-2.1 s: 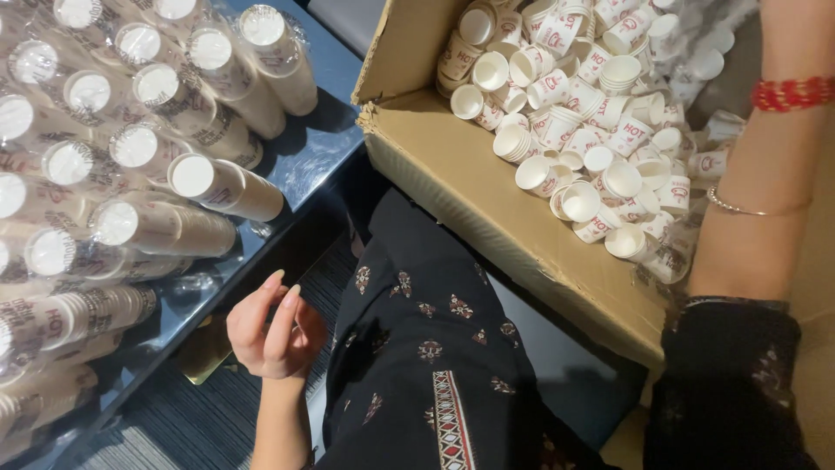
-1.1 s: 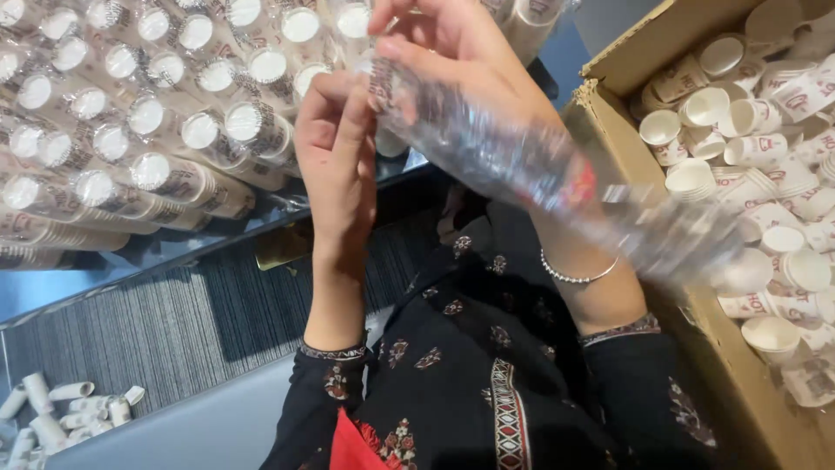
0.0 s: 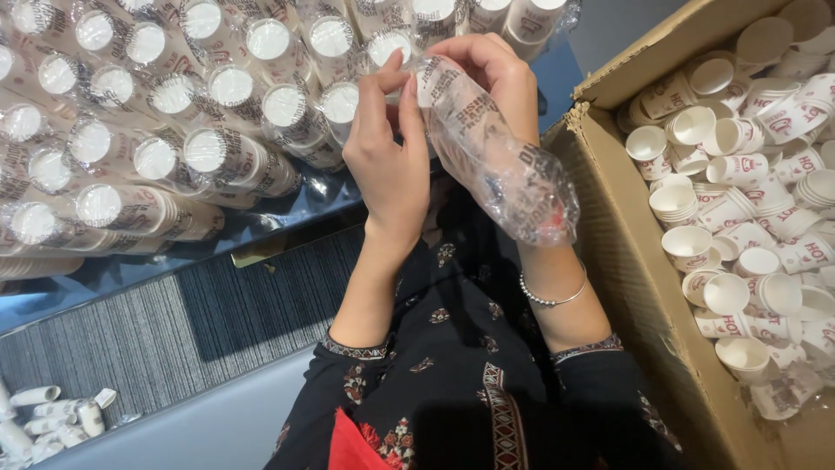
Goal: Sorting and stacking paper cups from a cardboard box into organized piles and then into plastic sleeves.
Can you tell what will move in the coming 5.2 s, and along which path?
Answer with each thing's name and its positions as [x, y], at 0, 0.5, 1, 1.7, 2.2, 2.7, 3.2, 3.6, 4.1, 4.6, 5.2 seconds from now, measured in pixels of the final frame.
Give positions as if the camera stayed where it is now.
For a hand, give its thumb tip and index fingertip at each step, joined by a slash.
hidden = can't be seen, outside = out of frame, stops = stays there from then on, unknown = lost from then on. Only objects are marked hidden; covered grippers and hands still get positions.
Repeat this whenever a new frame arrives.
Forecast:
clear plastic sleeve: [496, 150] [515, 125] [495, 174] [439, 81] [445, 91] [451, 87] [454, 92] [446, 110] [440, 235] [486, 257] [503, 254]
tall stack of paper cups: [437, 99] [437, 99] [437, 99] [437, 99] [437, 99] [437, 99] [437, 99] [451, 112] [469, 232] [533, 250] [546, 239]
left hand: [408, 85]/[401, 78] [405, 88]/[402, 80] [406, 99]/[401, 98] [412, 111]/[406, 115] [409, 118]/[405, 122] [412, 124]/[406, 124] [420, 133]/[415, 132] [421, 144]/[415, 137] [461, 247]/[489, 240] [518, 279]/[527, 251] [514, 287]/[500, 216]
right hand: [427, 80]/[436, 52] [445, 80]/[429, 61] [449, 54]/[442, 55] [474, 90]/[469, 52] [458, 93]/[460, 80] [463, 111]/[466, 88] [459, 142]/[500, 65] [422, 148]/[468, 115] [479, 280]/[484, 245] [491, 317]/[512, 272] [511, 283]/[520, 266]

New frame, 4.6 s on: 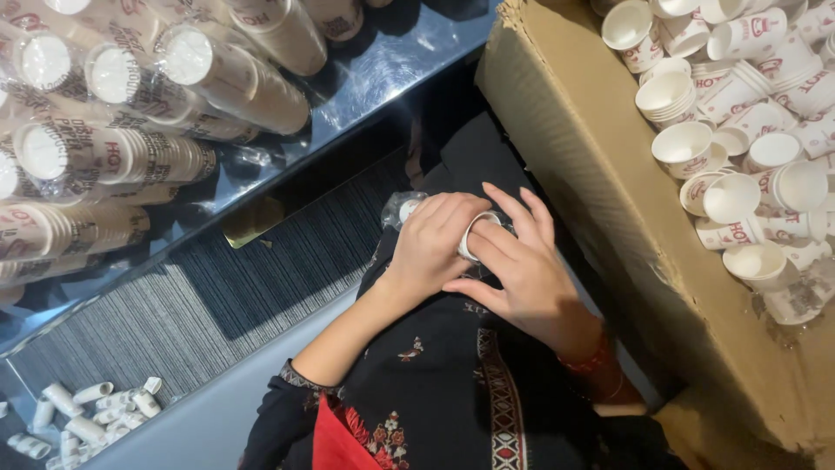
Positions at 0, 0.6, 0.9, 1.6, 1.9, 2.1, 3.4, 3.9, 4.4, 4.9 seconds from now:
clear plastic sleeve: [437, 225] [453, 217] [444, 204] [463, 212] [429, 202] [447, 212] [455, 225] [450, 192] [361, 164] [308, 34]
tall stack of paper cups: [446, 228] [452, 217] [439, 204] [447, 217] [421, 200] [437, 209] [454, 225] [449, 192] [359, 163] [307, 33]
left hand: [482, 237]/[481, 206] [482, 246]/[448, 171] [473, 270]/[401, 179] [472, 226]/[445, 165] [470, 227]/[469, 171] [476, 229]/[467, 171] [465, 245]/[470, 162] [452, 275]/[389, 165] [408, 198]/[376, 148] [381, 217]/[338, 174]
right hand: [453, 290]/[466, 236] [461, 253]/[464, 233] [464, 239]/[465, 231] [449, 273]/[466, 240] [444, 256]/[446, 229] [453, 254]/[455, 240] [466, 259]/[454, 244] [501, 169]/[480, 171] [384, 203]/[391, 136] [320, 91]/[338, 35]

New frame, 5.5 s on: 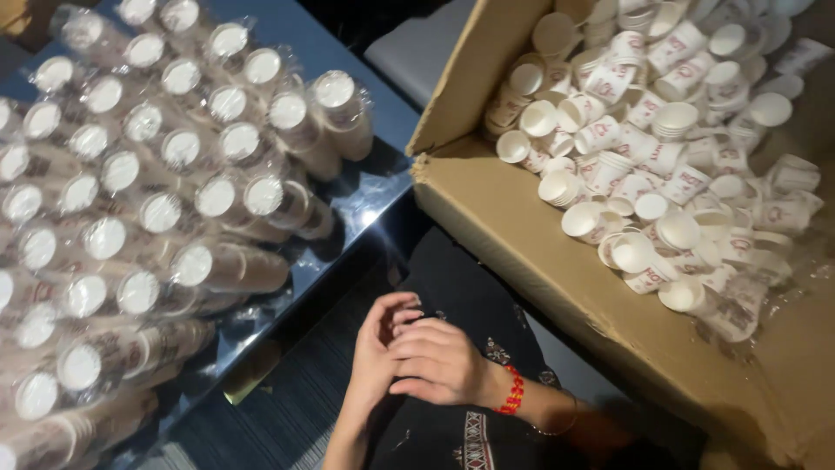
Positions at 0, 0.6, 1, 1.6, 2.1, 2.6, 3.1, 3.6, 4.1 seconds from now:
stack of white paper cups: hidden hidden hidden hidden hidden hidden [547, 157] [555, 147] [588, 138]
left hand: [405, 323]/[403, 293] [459, 323]/[463, 313] [512, 352]/[517, 339] [469, 316]/[473, 297] [516, 318]/[497, 250] [517, 316]/[504, 244] [515, 318]/[508, 249] [545, 379]/[552, 348] [549, 380]/[559, 356]
right hand: [390, 392]/[397, 362] [436, 346]/[466, 333] [598, 188]/[612, 95] outside/[826, 59] [813, 81]/[775, 105] [761, 59]/[709, 101] [688, 62]/[639, 59] [569, 152]/[567, 134] [579, 141]/[584, 92]

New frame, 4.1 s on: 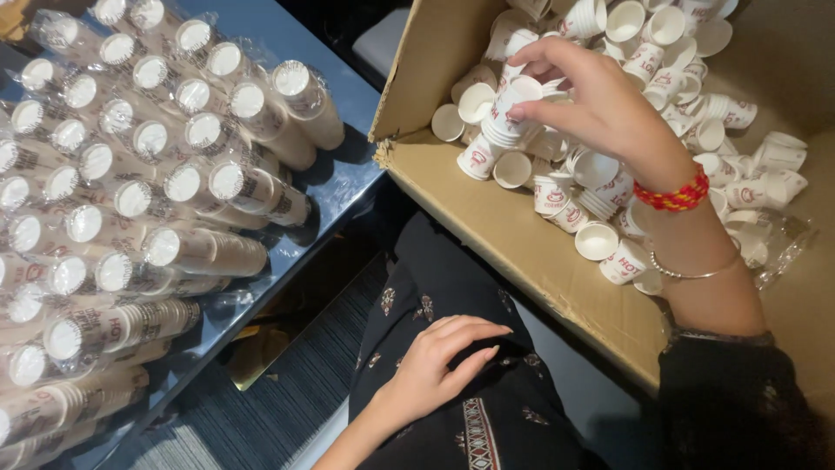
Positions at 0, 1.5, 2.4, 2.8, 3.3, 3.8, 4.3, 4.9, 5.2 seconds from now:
stack of white paper cups: [511, 111] [447, 263] [437, 272] [453, 266] [457, 269] [457, 269] [456, 267] stops
white paper cup with red print: hidden [512, 133] [448, 269] hidden hidden hidden hidden hidden hidden
white paper cup with red print: [479, 158] [479, 158] [479, 158] [479, 158] [477, 152] [490, 120] [500, 131] [468, 140] [467, 153]
left hand: [492, 355]/[502, 331] [426, 273]/[443, 263] [426, 280]/[443, 268] stops
right hand: [516, 116]/[521, 68] [526, 124]/[545, 113] [459, 289]/[448, 255] [493, 176]/[469, 145] [477, 161]/[488, 138] [516, 102]/[506, 101] [512, 126]/[522, 110] [483, 155]/[476, 144] [490, 153]/[471, 137]

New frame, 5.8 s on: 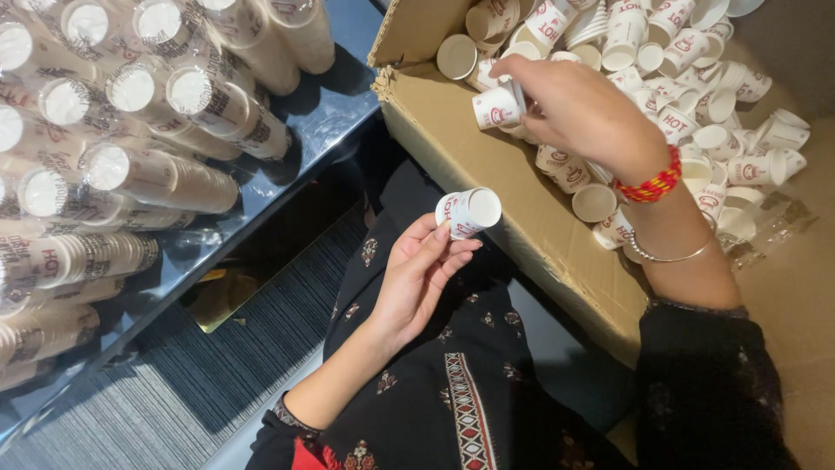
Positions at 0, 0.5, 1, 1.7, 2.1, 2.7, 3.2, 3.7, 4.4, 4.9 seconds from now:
stack of white paper cups: [467, 213] [463, 210] [436, 199] [449, 197] [451, 205] [438, 197] [439, 213] [466, 208] [469, 221] [464, 210]
white paper cup with red print: [498, 106] [518, 86] [473, 204] hidden hidden hidden hidden hidden hidden hidden
short stack of paper cups: [521, 116] [521, 116] [521, 116] [511, 104] [508, 100] [484, 133] [445, 210] hidden hidden hidden
white paper cup with red print: hidden hidden hidden hidden hidden hidden [529, 128] [515, 129] [485, 226] hidden
left hand: [439, 228]/[455, 220] [436, 224]/[451, 218] [416, 213]/[430, 204] [425, 219]/[438, 206] [430, 222]/[442, 214] [422, 220]/[433, 213] [444, 235]/[449, 222] [439, 224]/[454, 215] [444, 222]/[465, 210] [440, 219]/[462, 206]
right hand: [523, 112]/[499, 69] [514, 104]/[512, 59] [501, 233]/[449, 203] [479, 147]/[448, 97] [509, 120]/[527, 101] [478, 167]/[469, 103] [462, 233]/[427, 180] [530, 140]/[516, 112] [505, 239]/[447, 166] [523, 76]/[525, 19]

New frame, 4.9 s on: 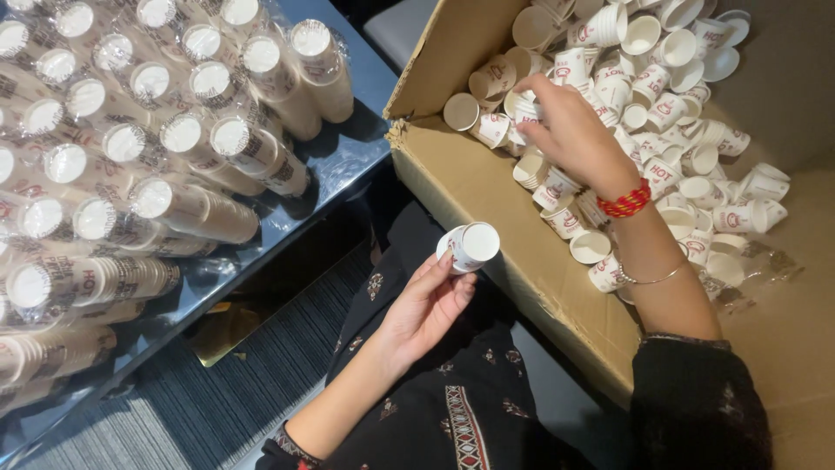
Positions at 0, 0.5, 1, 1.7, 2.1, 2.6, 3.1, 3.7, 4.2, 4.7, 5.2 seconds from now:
stack of white paper cups: [467, 248] [465, 246] [464, 249] [457, 268] [461, 262] [442, 261] [444, 264] [443, 267] [444, 266] [447, 243] [460, 245]
short stack of paper cups: [526, 111] [521, 96] [532, 124] [466, 264] hidden hidden hidden hidden hidden hidden hidden
short stack of paper cups: hidden hidden hidden [546, 139] [526, 143] [503, 147] [536, 98] [523, 97] [552, 66] [521, 191] [476, 219]
left hand: [445, 255]/[465, 245] [441, 255]/[460, 243] [440, 257]/[458, 248] [444, 279]/[454, 233] [442, 264]/[461, 248] [425, 265]/[434, 253] [441, 271]/[447, 247] [441, 272]/[447, 252] [441, 272]/[446, 251] [440, 260]/[441, 226] [461, 255]/[466, 209]
right hand: [519, 131]/[520, 84] [507, 128]/[515, 79] [543, 113]/[542, 106] [485, 266]/[447, 207] [539, 194]/[537, 172] [520, 145]/[526, 142] [548, 113]/[546, 109] [555, 91]/[561, 87] [580, 78]/[569, 18] [505, 233]/[490, 175] [468, 232]/[457, 171]

